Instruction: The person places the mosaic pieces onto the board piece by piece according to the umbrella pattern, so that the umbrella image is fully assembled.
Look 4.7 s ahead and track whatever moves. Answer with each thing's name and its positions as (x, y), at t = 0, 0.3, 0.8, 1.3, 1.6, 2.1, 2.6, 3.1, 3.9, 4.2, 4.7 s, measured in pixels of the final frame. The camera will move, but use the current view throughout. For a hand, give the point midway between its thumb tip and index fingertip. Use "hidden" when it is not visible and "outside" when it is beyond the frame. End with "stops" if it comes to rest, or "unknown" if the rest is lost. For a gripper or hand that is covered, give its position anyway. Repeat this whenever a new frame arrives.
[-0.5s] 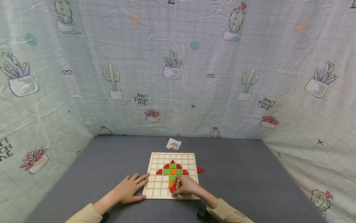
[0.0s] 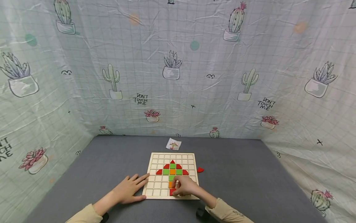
red quarter-circle mosaic piece: (200, 170) (200, 170) (200, 170) (200, 170) (200, 170) (200, 170) (200, 170) (201, 172) (202, 175) (202, 175) (198, 177)
right hand: (172, 193) (172, 193) (172, 192) (183, 181) (191, 176) (200, 172) (199, 170) (200, 173) (202, 176) (203, 177) (199, 180)

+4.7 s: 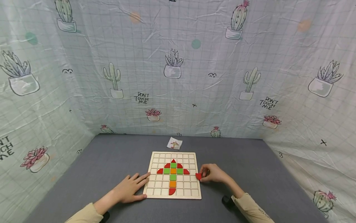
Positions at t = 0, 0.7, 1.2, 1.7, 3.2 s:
red quarter-circle mosaic piece: (199, 177) (182, 182) (171, 185) (166, 191) (165, 191)
right hand: (200, 179) (183, 186) (172, 189) (167, 193) unknown

